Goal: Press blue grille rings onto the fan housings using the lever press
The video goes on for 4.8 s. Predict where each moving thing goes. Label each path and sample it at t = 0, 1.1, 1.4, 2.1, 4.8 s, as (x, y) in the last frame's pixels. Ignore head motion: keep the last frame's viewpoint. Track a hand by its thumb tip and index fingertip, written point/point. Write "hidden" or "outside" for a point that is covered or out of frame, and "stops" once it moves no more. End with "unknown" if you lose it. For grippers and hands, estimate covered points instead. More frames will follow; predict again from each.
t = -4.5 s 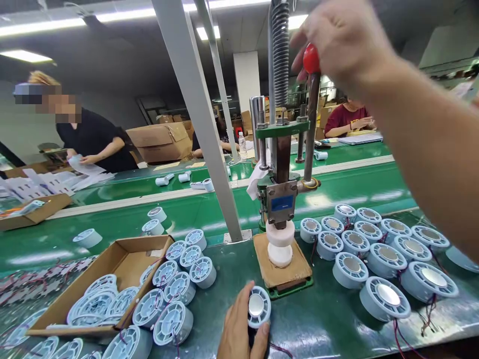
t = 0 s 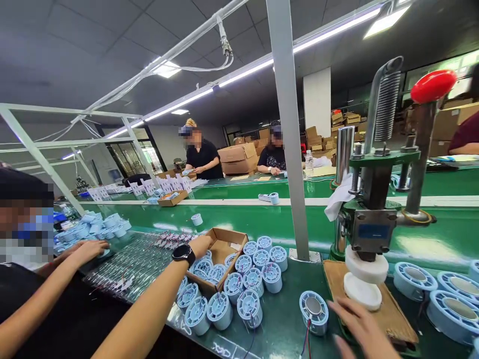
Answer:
press lever with red knob: (424, 135) (424, 135) (424, 135) (424, 135) outside
blue fan housing: (314, 312) outside outside (347, 348) (360, 273)
blue grille ring: hidden outside (313, 348) (346, 345) hidden
left hand: (220, 246)/(219, 241) (307, 353)/(313, 331) outside/(320, 333) outside/(321, 290) (372, 288)/(361, 257)
right hand: (337, 329)/(329, 305) outside/(353, 351) outside/(355, 353) outside/(357, 321) outside

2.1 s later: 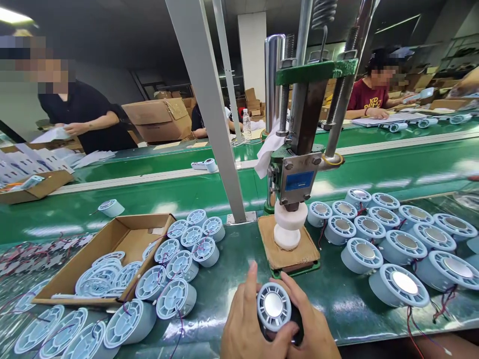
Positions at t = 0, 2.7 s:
press lever with red knob: (350, 75) (422, 13)
blue fan housing: (274, 309) (284, 233)
left hand: (270, 324)/(251, 264) (293, 243)/(285, 217)

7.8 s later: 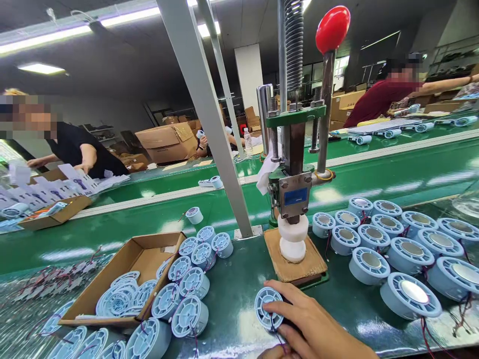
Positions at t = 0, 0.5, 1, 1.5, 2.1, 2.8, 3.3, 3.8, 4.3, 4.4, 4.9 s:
blue fan housing: (269, 308) (273, 309) (266, 310) (269, 321) (272, 313) (274, 312) (268, 333) (280, 326) (290, 320) (284, 317) (286, 315)
round metal disc with wires: hidden hidden (269, 321) (273, 313) (271, 309) (273, 309) (279, 312) (284, 314) (290, 316) (284, 314) (284, 310)
blue grille ring: hidden hidden hidden hidden hidden hidden hidden hidden (228, 308) (269, 316) (285, 312)
right hand: (285, 333)/(263, 312) (291, 337)/(268, 307) (284, 329)/(253, 318) (282, 316)/(260, 318) (280, 313)/(271, 320) (276, 323)/(267, 318) (275, 325)/(260, 333) unknown

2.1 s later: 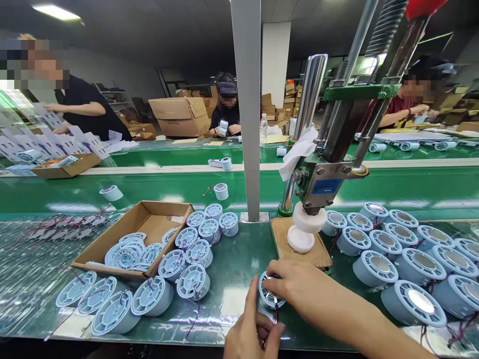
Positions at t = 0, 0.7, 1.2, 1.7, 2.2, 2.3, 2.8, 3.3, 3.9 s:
blue fan housing: (271, 291) (273, 291) (270, 307) (280, 303) (288, 300) (283, 296) (285, 295) (286, 298) (280, 229)
round metal disc with wires: (272, 287) (273, 288) (278, 291) (283, 294) (288, 297) (282, 294) (284, 290) (285, 293) (279, 225)
blue grille ring: hidden hidden hidden hidden (231, 279) (271, 293) (285, 292) (286, 296) (279, 226)
left hand: (268, 322)/(253, 278) (275, 308)/(257, 258) (148, 241)/(159, 236) (170, 230)/(166, 227) (221, 266)/(227, 263) (263, 284)/(270, 285) (289, 314)/(281, 267) (290, 316)/(281, 273) (296, 242)/(283, 216)
right hand: (281, 292)/(271, 297) (275, 301)/(267, 294) (279, 301)/(260, 306) unknown

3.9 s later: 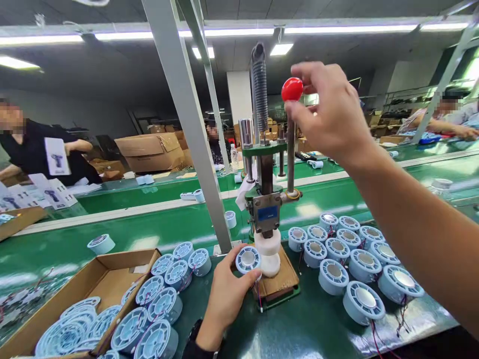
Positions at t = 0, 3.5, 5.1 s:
left hand: (263, 273)/(252, 247) (59, 335)/(78, 328) (266, 354)/(272, 305)

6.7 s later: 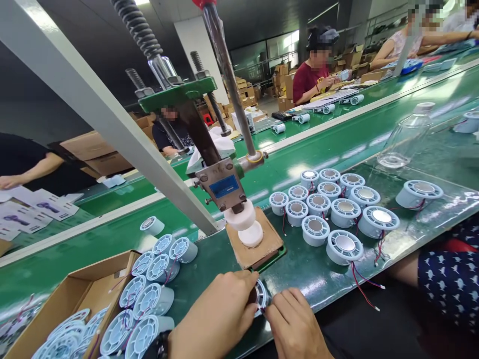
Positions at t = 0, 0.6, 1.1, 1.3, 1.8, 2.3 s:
blue fan housing: (258, 296) (253, 302) (251, 307) (261, 308) (250, 314) (245, 318)
blue grille ring: (227, 311) (227, 311) (228, 310) (228, 322) (232, 318) (248, 313)
left hand: (248, 301)/(259, 299) (255, 315)/(259, 285) (224, 330)/(225, 293) (230, 344)/(215, 293) (230, 335)/(212, 292) (246, 338)/(232, 285)
right hand: (276, 310)/(273, 327) (273, 311)/(273, 313) (265, 316)/(246, 285) (270, 319)/(256, 291) (261, 325)/(245, 291) (252, 324)/(247, 283)

